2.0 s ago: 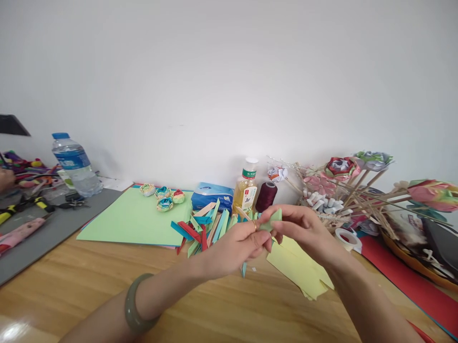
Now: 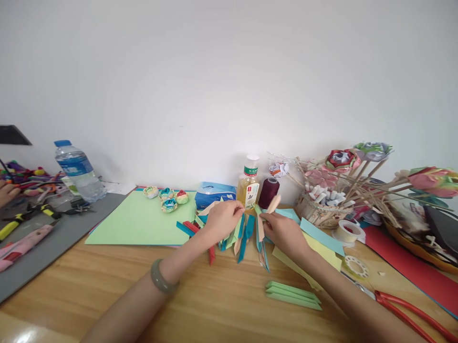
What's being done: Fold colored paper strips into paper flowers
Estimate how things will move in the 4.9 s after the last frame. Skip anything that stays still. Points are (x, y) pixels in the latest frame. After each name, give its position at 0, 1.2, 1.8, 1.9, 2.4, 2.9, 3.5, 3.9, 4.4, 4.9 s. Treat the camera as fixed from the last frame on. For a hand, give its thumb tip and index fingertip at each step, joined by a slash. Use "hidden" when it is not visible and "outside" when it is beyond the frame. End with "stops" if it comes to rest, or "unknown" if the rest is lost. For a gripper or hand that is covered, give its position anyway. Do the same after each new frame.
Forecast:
bundle of folded green paper strips: (236, 221) (249, 208) (256, 208) (256, 207) (251, 209) (247, 210) (230, 197) (220, 189) (242, 199) (232, 196)
left hand: (242, 208)/(245, 211) (256, 208)/(255, 209) (262, 213)/(263, 213) (261, 213)/(262, 213) (264, 216)/(266, 211) (259, 210)/(264, 211) (235, 188)/(236, 185) (225, 183)/(225, 176) (250, 199)/(252, 187) (239, 191)/(241, 183)
right hand: (268, 222)/(260, 219) (270, 213)/(268, 215) (269, 214)/(268, 217) (268, 214)/(269, 214) (265, 219)/(261, 218) (267, 217)/(259, 214) (237, 217)/(236, 213) (231, 209)/(232, 205) (246, 199)/(246, 205) (251, 193)/(244, 190)

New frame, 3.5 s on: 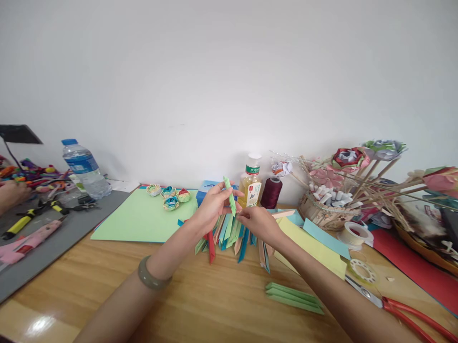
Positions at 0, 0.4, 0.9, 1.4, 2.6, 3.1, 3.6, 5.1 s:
bundle of folded green paper strips: (230, 196) (221, 188) (243, 198) (233, 195) (252, 200) (251, 210) (252, 211) (245, 213)
left hand: (236, 187)/(238, 184) (226, 182)/(226, 174) (250, 198)/(254, 187) (240, 190)/(242, 182) (258, 204)/(262, 192) (263, 206)/(267, 199) (265, 206)/(270, 197) (254, 202)/(257, 207)
right hand: (238, 216)/(238, 212) (233, 208)/(234, 204) (247, 198)/(247, 205) (252, 192)/(246, 189) (253, 206)/(246, 212) (249, 239)/(256, 182) (249, 233)/(250, 185) (245, 239)/(244, 193)

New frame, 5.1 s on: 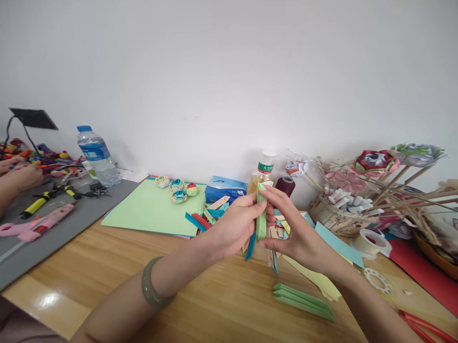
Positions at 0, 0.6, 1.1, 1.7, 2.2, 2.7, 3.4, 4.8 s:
bundle of folded green paper strips: (261, 212) (265, 216) (266, 233) (286, 290) (300, 278) (296, 280) stops
left hand: (270, 201)/(274, 206) (275, 207)/(284, 203) (281, 229)/(280, 237) (303, 295)/(307, 307) (268, 258)/(277, 266) (244, 205)/(249, 207) (240, 200)/(242, 208) (244, 192)/(243, 197)
right hand: (258, 239)/(261, 191) (258, 240)/(268, 186) (294, 221)/(271, 215) (318, 283)/(300, 280) (327, 283)/(319, 287) (301, 255)/(291, 253) (252, 222)/(252, 228) (256, 205)/(248, 203)

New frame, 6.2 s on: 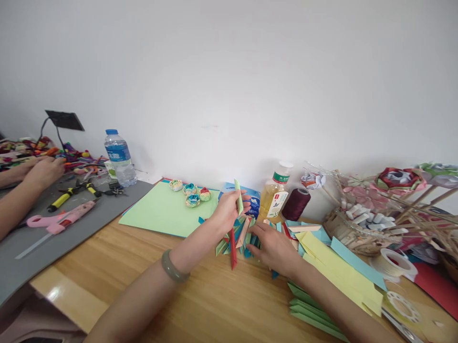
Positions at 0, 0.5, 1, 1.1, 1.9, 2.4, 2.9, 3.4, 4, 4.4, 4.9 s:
bundle of folded green paper strips: (239, 197) (252, 201) (256, 204) (252, 204) (247, 199) (247, 195) (244, 191) (263, 212) (275, 214) (273, 221) (295, 245)
single folded green paper strip: (251, 238) (266, 201) hidden hidden hidden hidden hidden hidden hidden hidden hidden
single folded green paper strip: hidden hidden (265, 246) (265, 246) (267, 228) (265, 219) (263, 210) (274, 212) hidden hidden hidden
left hand: (247, 189)/(247, 192) (257, 196)/(260, 199) (262, 200)/(267, 202) (259, 198)/(263, 200) (249, 193)/(255, 193) (248, 191)/(255, 191) (245, 187)/(250, 185) (269, 207)/(274, 206) (285, 219)/(287, 219) (284, 218)/(288, 218) (313, 239)/(313, 237)
right hand: (251, 243)/(247, 235) (268, 216)/(266, 212) (260, 216)/(254, 212) (263, 215)/(257, 212) (274, 242)/(275, 256) (276, 232)/(271, 229) (266, 220)/(262, 219) (279, 222)/(279, 231) (278, 235)/(280, 247) (279, 242)/(279, 239) (290, 269)/(302, 211)

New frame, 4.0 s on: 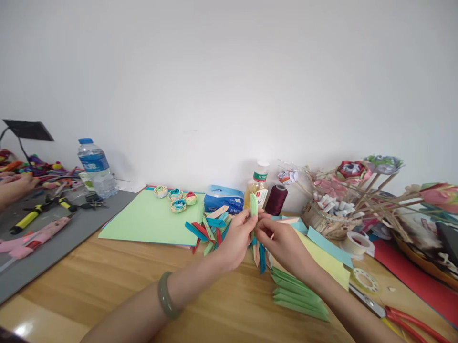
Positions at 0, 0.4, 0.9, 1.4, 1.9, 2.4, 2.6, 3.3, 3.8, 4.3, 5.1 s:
bundle of folded green paper strips: (295, 285) (295, 285) (295, 285) (295, 285) (295, 285) (295, 285) (295, 285) (289, 277) (295, 247) (271, 237) hidden
bundle of folded green paper strips: (253, 210) (252, 216) (270, 236) (272, 232) (273, 237) (270, 237) (268, 229) (272, 238) (262, 232) (258, 231) (261, 227)
left hand: (261, 214)/(264, 213) (260, 213)/(265, 212) (282, 228)/(285, 227) (286, 232)/(288, 232) (288, 234)/(290, 234) (282, 235)/(278, 239) (276, 233)/(278, 239) (280, 244)/(281, 250) (272, 230)/(275, 232) (265, 225)/(267, 225) (262, 224)/(267, 218)
right hand: (258, 229)/(260, 240) (258, 235)/(259, 233) (267, 259)/(274, 204) (264, 255)/(269, 205) (265, 259)/(269, 209) (266, 260)/(272, 205) (299, 247)/(291, 231) (303, 279)/(295, 284) (297, 246)/(292, 250) (275, 238)/(274, 238) (267, 234)/(266, 233)

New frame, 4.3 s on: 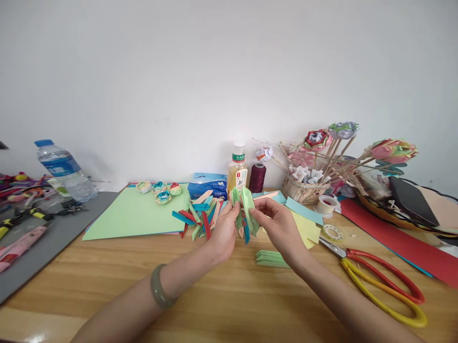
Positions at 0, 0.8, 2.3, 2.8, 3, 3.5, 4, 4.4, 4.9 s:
bundle of folded green paper strips: (237, 206) (238, 202) (237, 201) (247, 217) (248, 219) (270, 252) (265, 268) (257, 264) (257, 266)
left hand: (242, 200)/(245, 199) (238, 198)/(243, 193) (244, 199)/(249, 209) (250, 208)/(257, 205) (253, 212)/(259, 216) (270, 259)/(266, 243) (263, 274)/(269, 261) (256, 270)/(258, 260) (251, 266)/(257, 257)

